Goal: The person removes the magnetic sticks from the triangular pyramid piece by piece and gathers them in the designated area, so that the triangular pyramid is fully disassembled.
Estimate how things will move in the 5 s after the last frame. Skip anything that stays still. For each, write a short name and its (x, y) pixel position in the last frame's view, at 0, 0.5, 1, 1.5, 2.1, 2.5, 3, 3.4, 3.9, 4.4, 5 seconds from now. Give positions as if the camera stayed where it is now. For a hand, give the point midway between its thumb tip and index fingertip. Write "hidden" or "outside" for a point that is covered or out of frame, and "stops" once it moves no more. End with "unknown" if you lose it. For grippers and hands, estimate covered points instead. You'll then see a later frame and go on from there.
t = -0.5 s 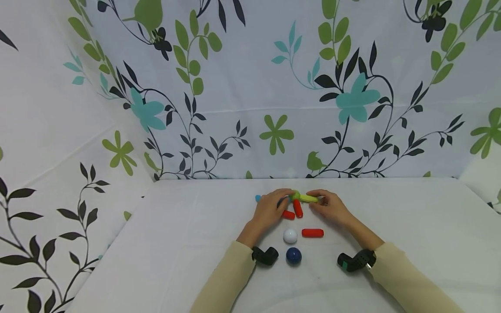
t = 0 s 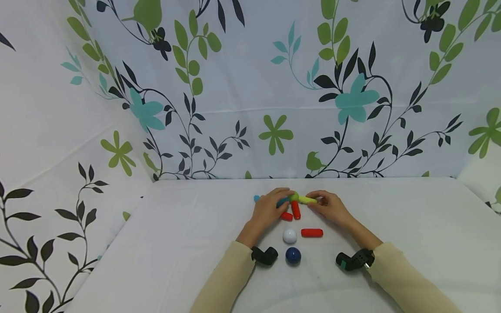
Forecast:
yellow magnetic stick: (308, 200) (308, 200) (308, 199) (308, 200) (311, 200) (312, 204) (314, 213) (318, 221) (321, 234) (321, 246) (318, 250)
right hand: (304, 200) (303, 200) (305, 199) (305, 200) (308, 200) (310, 205) (312, 213) (316, 220) (320, 233) (319, 244) (317, 249)

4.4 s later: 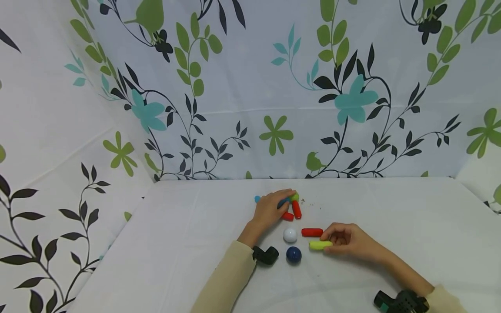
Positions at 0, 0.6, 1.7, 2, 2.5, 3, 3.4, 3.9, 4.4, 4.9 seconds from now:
red magnetic stick: (297, 210) hidden (295, 210) (294, 210) (297, 212) (301, 210) (304, 208) (307, 207) stops
right hand: (319, 244) (317, 248) (316, 217) (313, 210) (305, 210) (301, 207) (301, 209) (304, 207) (305, 210) (308, 210)

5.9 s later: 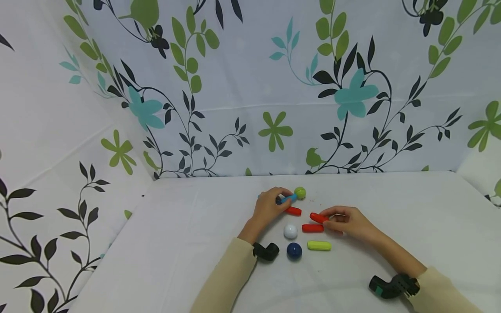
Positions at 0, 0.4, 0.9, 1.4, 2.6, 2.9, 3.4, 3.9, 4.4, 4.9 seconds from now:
red magnetic stick: (319, 218) (323, 227) (325, 242) (328, 259) (328, 269) stops
green magnetic ball: (300, 192) (300, 192) (300, 192) (300, 193) (300, 192) (299, 193) (300, 192) (306, 198) (308, 201) (310, 202)
right hand: (319, 219) (322, 228) (325, 242) (329, 256) (330, 265) (330, 263) (331, 245) (327, 229) (320, 217) (313, 204)

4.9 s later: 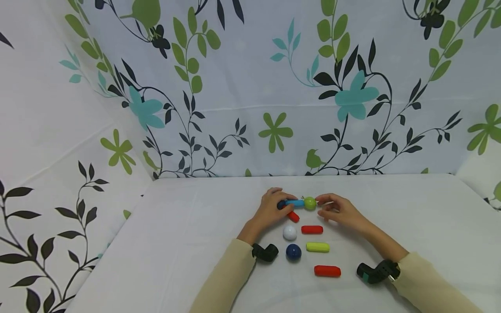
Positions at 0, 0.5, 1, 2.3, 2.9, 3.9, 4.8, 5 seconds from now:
green magnetic ball: (310, 203) (311, 205) (312, 206) (316, 211) (320, 220) (309, 252) (298, 275) (297, 279)
right hand: (313, 206) (305, 204) (305, 205) (310, 209) (314, 218) (304, 250) (293, 275) (292, 278)

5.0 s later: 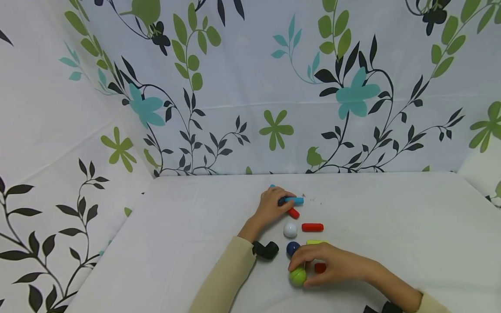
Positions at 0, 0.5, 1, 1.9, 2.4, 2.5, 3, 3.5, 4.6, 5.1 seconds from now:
red magnetic stick: (294, 213) (293, 213) (292, 212) (296, 213) (302, 212) (303, 212) (304, 210) (304, 210) (310, 212) (320, 220)
light blue magnetic stick: (295, 200) (295, 200) (295, 200) (300, 205) (305, 202) stops
right hand: (293, 275) (292, 278) (294, 274) (307, 234) (312, 214) (311, 212) (304, 212) (303, 212) (310, 212) (319, 221)

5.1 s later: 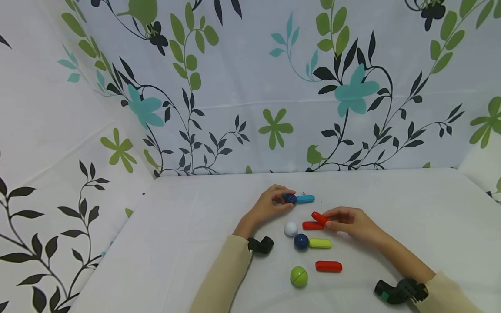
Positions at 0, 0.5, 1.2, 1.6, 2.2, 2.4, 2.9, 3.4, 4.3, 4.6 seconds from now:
red magnetic stick: (320, 218) (327, 237) (334, 265) (334, 280) (336, 293) stops
right hand: (320, 219) (327, 237) (334, 263) (336, 276) (333, 292) (332, 293) (335, 274) (332, 256) (317, 216) (311, 206)

